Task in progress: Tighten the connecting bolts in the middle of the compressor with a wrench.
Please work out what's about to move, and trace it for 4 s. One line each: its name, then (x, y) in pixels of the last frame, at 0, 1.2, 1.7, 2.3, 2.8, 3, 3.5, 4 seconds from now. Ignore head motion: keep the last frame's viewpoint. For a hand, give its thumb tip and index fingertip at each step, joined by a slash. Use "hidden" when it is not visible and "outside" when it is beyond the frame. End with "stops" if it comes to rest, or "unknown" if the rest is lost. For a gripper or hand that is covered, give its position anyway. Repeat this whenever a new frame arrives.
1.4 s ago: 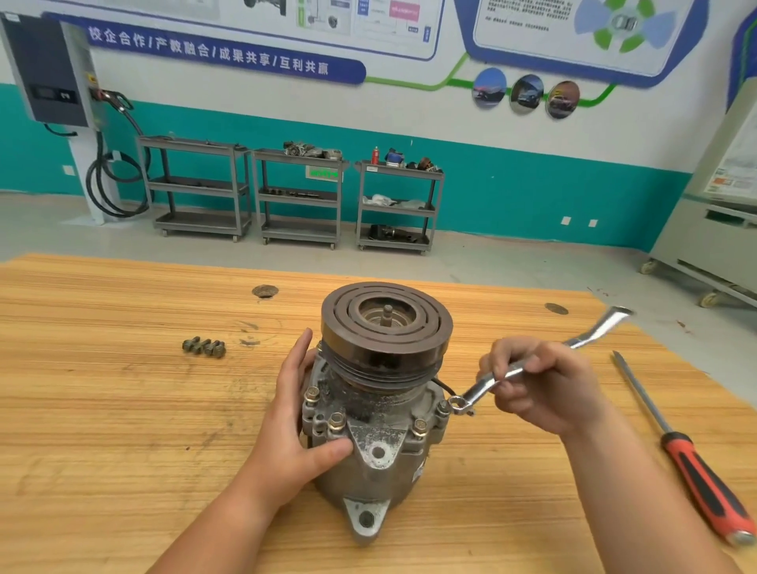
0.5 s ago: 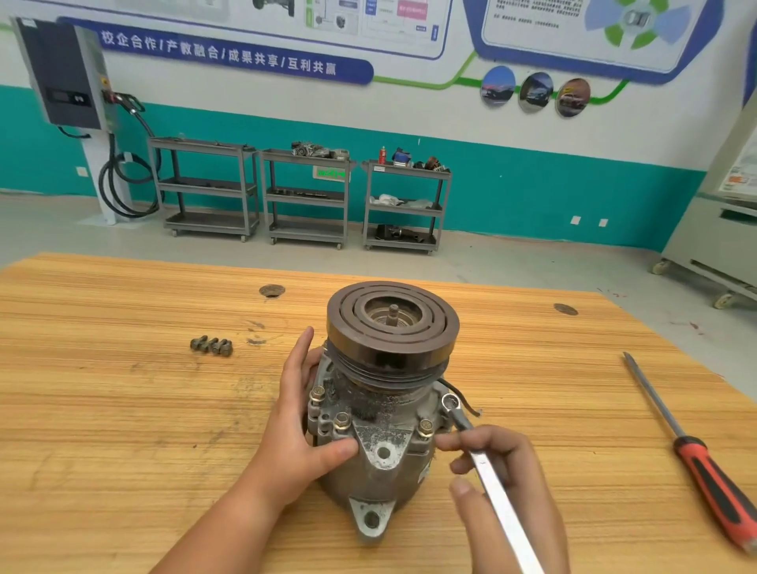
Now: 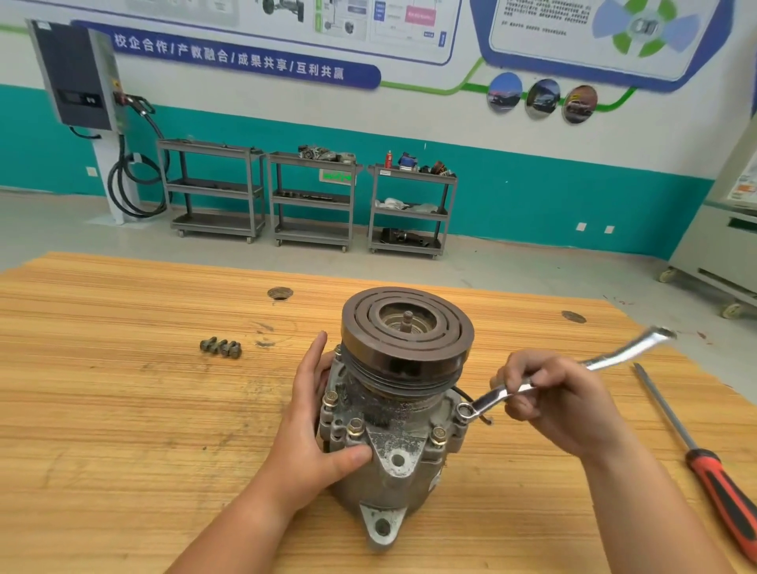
silver offset ring wrench: (565, 372) (584, 385) (585, 405) (542, 504) (553, 358) (531, 357) (601, 475) (623, 472)
right hand: (536, 382)/(506, 388) (559, 390)/(513, 393) (541, 411)/(517, 411) (523, 475)/(480, 431) (531, 355)/(517, 368) (509, 349)/(496, 363) (546, 446)/(510, 433) (556, 443)/(525, 389)

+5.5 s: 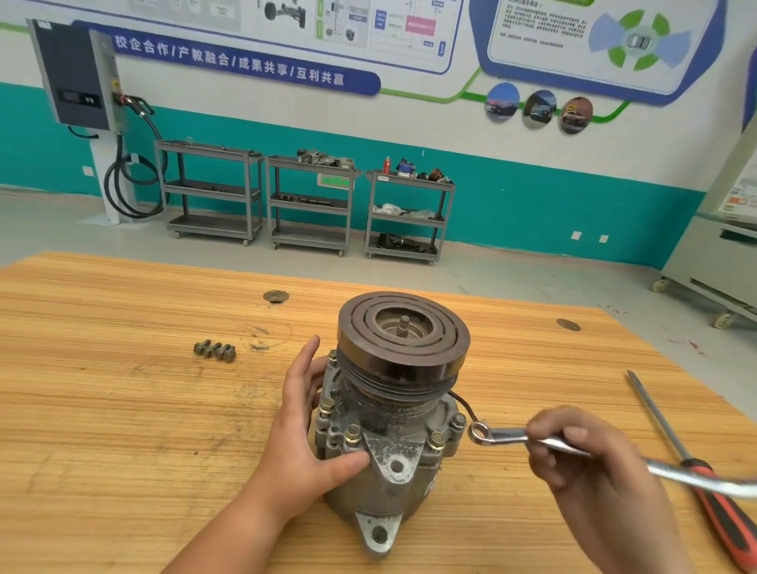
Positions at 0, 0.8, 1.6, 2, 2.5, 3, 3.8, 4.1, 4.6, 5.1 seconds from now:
silver offset ring wrench: (621, 460) (565, 393) (628, 463) (537, 361) (505, 353) (601, 464) (525, 366) (498, 350) (544, 379) (561, 497)
right hand: (591, 460)/(524, 442) (513, 391)/(503, 405) (565, 433)/(528, 414) (515, 361)/(508, 370) (475, 356)/(480, 369) (524, 433)/(516, 444) (496, 367)/(490, 379) (476, 355)/(472, 367) (503, 389)/(501, 393) (500, 450)/(482, 463)

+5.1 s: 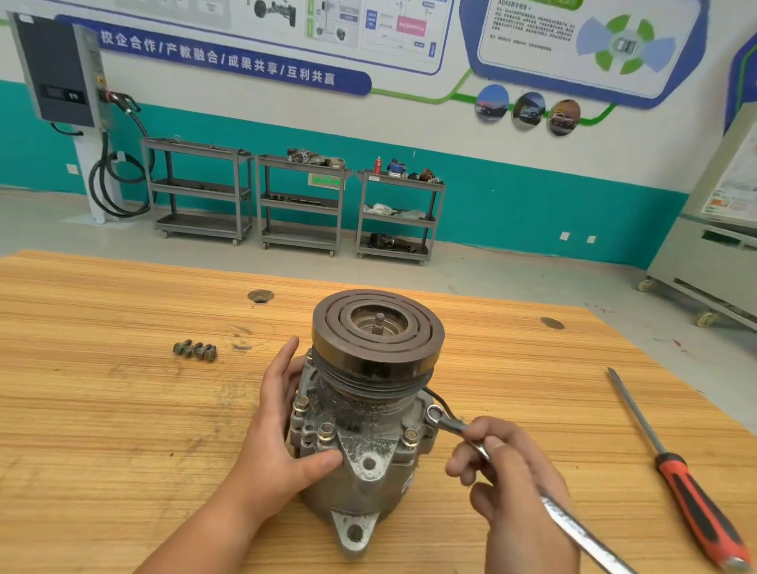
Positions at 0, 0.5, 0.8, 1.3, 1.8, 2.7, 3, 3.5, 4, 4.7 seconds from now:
silver offset ring wrench: (532, 491) (543, 385) (505, 358) (542, 394) (512, 505) (484, 352) (552, 417) (556, 486) (506, 361) (498, 498)
right hand: (476, 446)/(456, 459) (508, 385)/(480, 389) (477, 363)/(461, 379) (497, 398)/(476, 408) (466, 465)/(436, 451) (460, 358)/(457, 370) (500, 410)/(498, 419) (515, 450)/(484, 425) (475, 359)/(463, 378) (465, 459)/(434, 450)

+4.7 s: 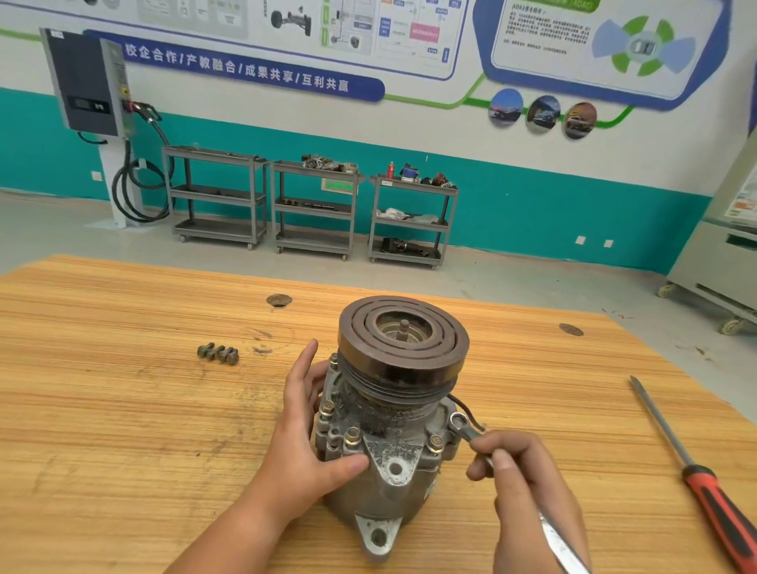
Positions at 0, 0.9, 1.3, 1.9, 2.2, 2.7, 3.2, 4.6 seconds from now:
silver offset ring wrench: (526, 507) (505, 358) (533, 376) (593, 505) (558, 380) (500, 358) (563, 401) (500, 362)
right hand: (491, 466)/(460, 457) (467, 361)/(468, 370) (492, 384)/(494, 393) (555, 457)/(529, 447) (515, 384)/(513, 389) (470, 364)/(473, 374) (506, 398)/(515, 405) (476, 364)/(472, 379)

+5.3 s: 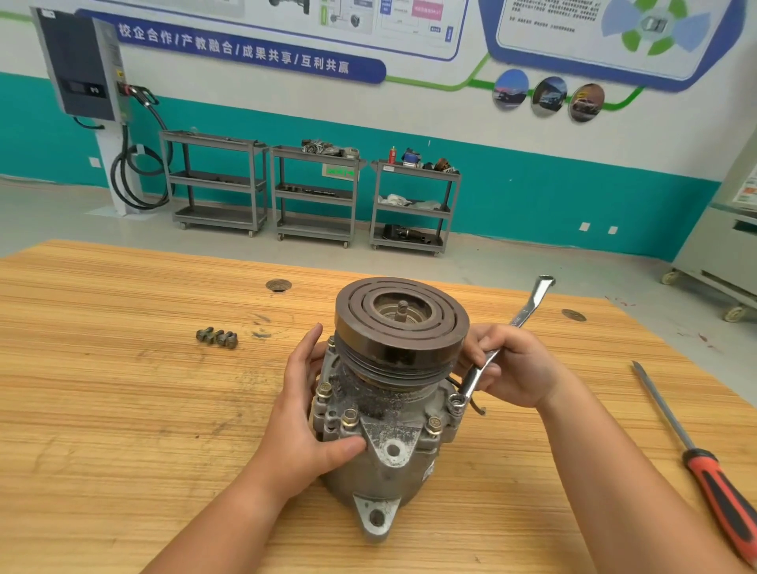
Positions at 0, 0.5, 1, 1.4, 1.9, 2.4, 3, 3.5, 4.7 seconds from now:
silver offset ring wrench: (502, 341) (588, 411) (574, 487) (551, 358) (534, 355) (536, 367) (545, 490) (592, 391) (551, 389)
right hand: (476, 344)/(475, 360) (516, 397)/(503, 404) (536, 450)/(502, 416) (515, 361)/(508, 369) (502, 365)/(505, 373) (501, 370)/(502, 377) (482, 440)/(489, 447) (528, 381)/(503, 377) (528, 338)/(513, 391)

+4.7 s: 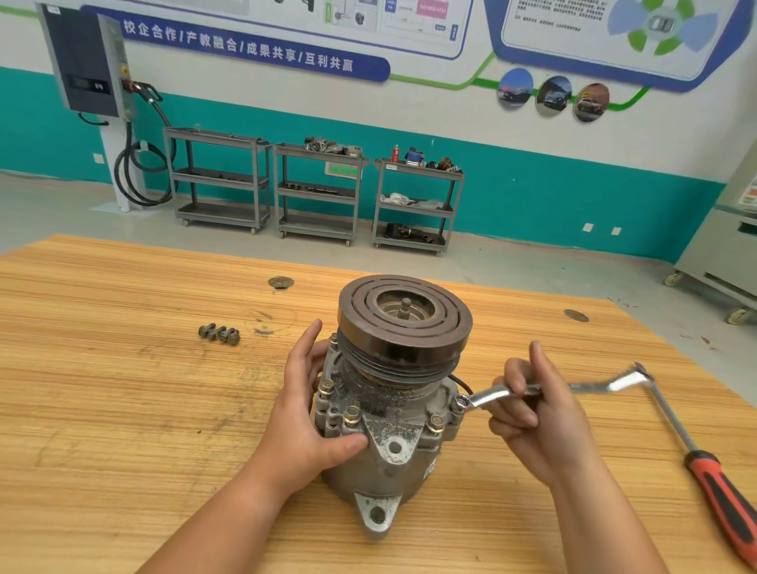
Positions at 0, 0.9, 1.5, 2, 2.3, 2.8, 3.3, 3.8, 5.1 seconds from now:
silver offset ring wrench: (554, 388) (559, 360) (517, 345) (553, 379) (582, 489) (635, 446) (519, 349) (502, 326) (628, 404)
right hand: (531, 337)/(515, 390) (532, 365)/(515, 373) (478, 343)/(480, 355) (518, 380)/(519, 391) (519, 432)/(497, 448) (550, 413)/(536, 409) (484, 347)/(478, 358) (467, 346)/(466, 355) (556, 374)/(543, 381)

